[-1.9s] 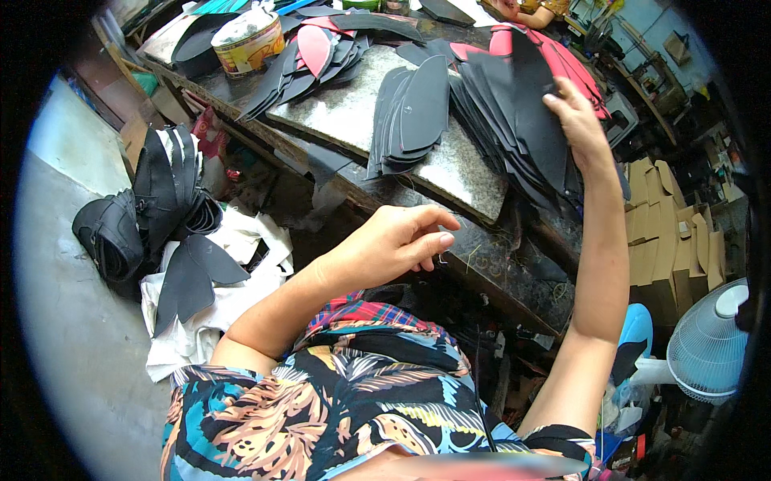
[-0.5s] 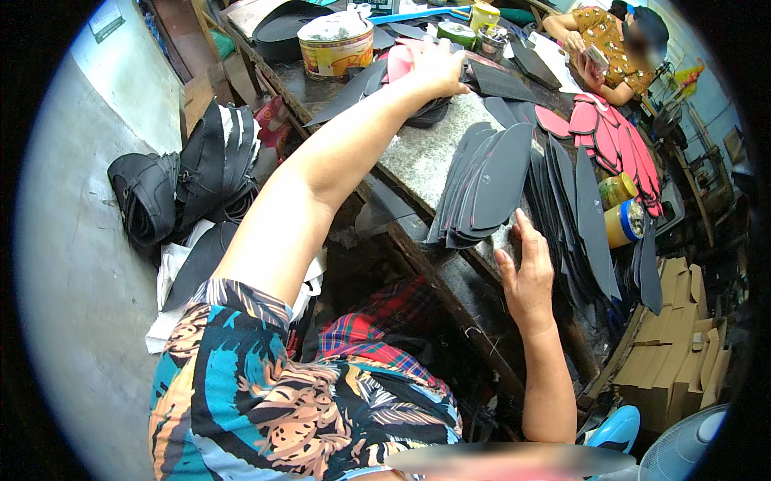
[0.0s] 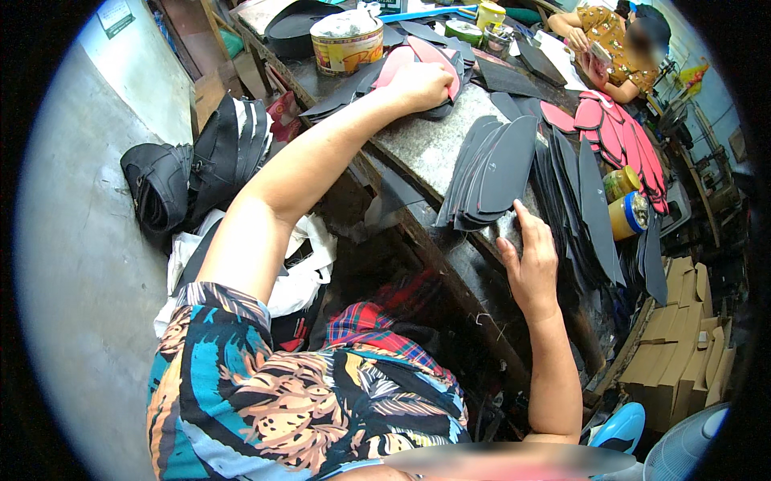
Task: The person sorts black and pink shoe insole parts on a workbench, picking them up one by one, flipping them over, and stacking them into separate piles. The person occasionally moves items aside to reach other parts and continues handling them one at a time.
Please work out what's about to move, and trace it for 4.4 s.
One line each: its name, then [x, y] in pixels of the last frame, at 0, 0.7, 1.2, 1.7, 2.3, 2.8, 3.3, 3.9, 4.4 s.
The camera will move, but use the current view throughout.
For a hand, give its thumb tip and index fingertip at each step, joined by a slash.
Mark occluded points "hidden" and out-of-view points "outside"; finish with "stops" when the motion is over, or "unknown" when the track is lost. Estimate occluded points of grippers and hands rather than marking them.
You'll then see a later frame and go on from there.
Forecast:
black and pink insole piece: [434, 60] [440, 69] [408, 73] [468, 153] [496, 177] [505, 194] [595, 201] stops
small bunch of black insole pieces: hidden hidden hidden hidden hidden hidden [495, 135] [510, 115] [479, 159]
left hand: [444, 89]/[446, 87] [452, 86]/[455, 66] [411, 98]/[400, 81] [434, 157]/[445, 144] [455, 202]/[458, 206] [478, 225]/[485, 212] [446, 131]/[441, 120] [454, 115]/[481, 101] [493, 155]/[485, 136]

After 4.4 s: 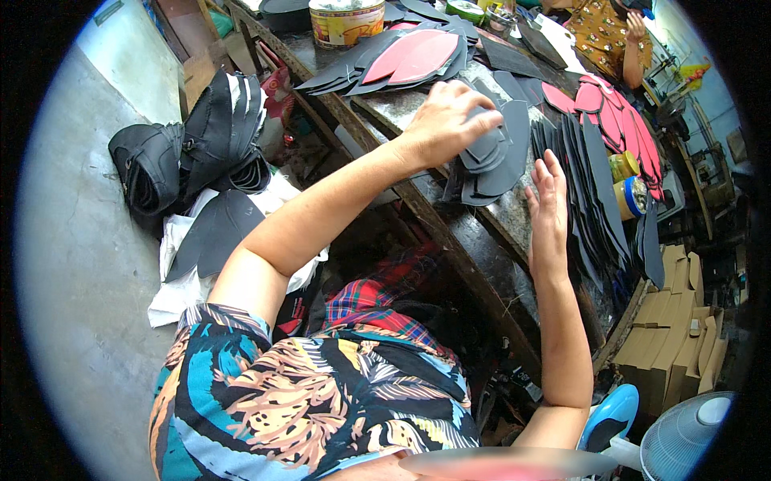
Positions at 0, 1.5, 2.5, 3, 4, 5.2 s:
black and pink insole piece: [424, 55] [437, 9] [464, 246] [598, 176] hidden hidden
black and pink insole piece: [385, 63] [444, 43] [491, 140] [450, 122] [616, 158] [609, 187]
small bunch of black insole pieces: [484, 135] [509, 113] [509, 113] [509, 113] [509, 113] hidden
left hand: [499, 131]/[489, 112] [414, 35]/[418, 26] [412, 192]/[426, 184] [409, 142]/[438, 162] [499, 252]/[509, 262] [511, 124]/[495, 96]
right hand: [550, 173]/[546, 153] [537, 191]/[540, 157] [567, 253]/[573, 223] [611, 204]/[615, 189] [624, 180]/[625, 157] [530, 141]/[542, 124]

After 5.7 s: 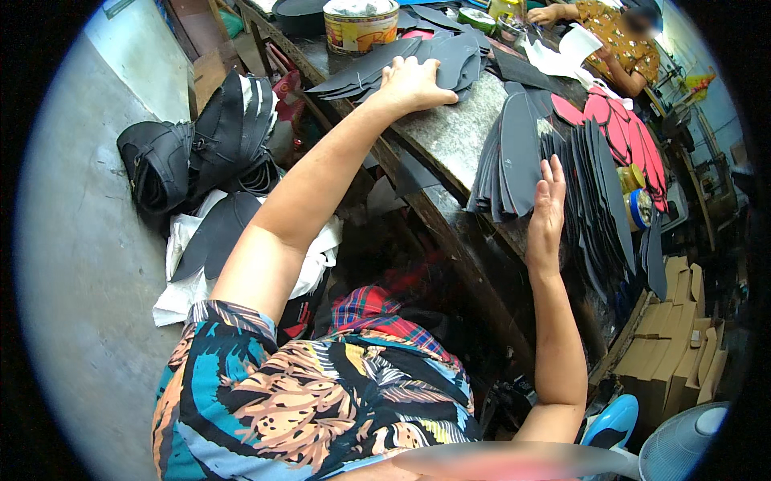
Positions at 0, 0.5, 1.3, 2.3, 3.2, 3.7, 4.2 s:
black flared shoe piece: [404, 63] [561, 174] [579, 318] [493, 234] [526, 207] [532, 201] [530, 193]
hammer: hidden hidden hidden [621, 264] [617, 246] [554, 254] [551, 249]
left hand: [453, 96]/[431, 60] [521, 206]/[535, 162] [483, 170]/[500, 164] [488, 220]/[487, 198] [522, 188]/[524, 161] [525, 182]/[527, 161] [520, 189]/[525, 160]
right hand: [542, 181]/[554, 156] [576, 196]/[565, 159] [591, 325]/[612, 298] [611, 315]/[627, 286] [597, 285]/[612, 259] [562, 281]/[574, 256] [558, 285]/[570, 261]

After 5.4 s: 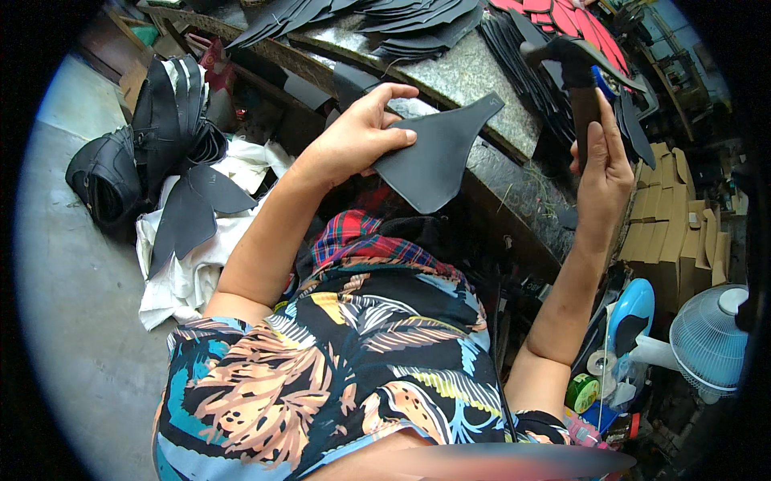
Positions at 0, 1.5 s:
black flared shoe piece: [434, 154] [467, 132]
hammer: [581, 82] [544, 112]
left hand: [415, 138]/[418, 96] [453, 108]/[458, 100]
right hand: [572, 123]/[581, 98] [559, 149]/[565, 123]

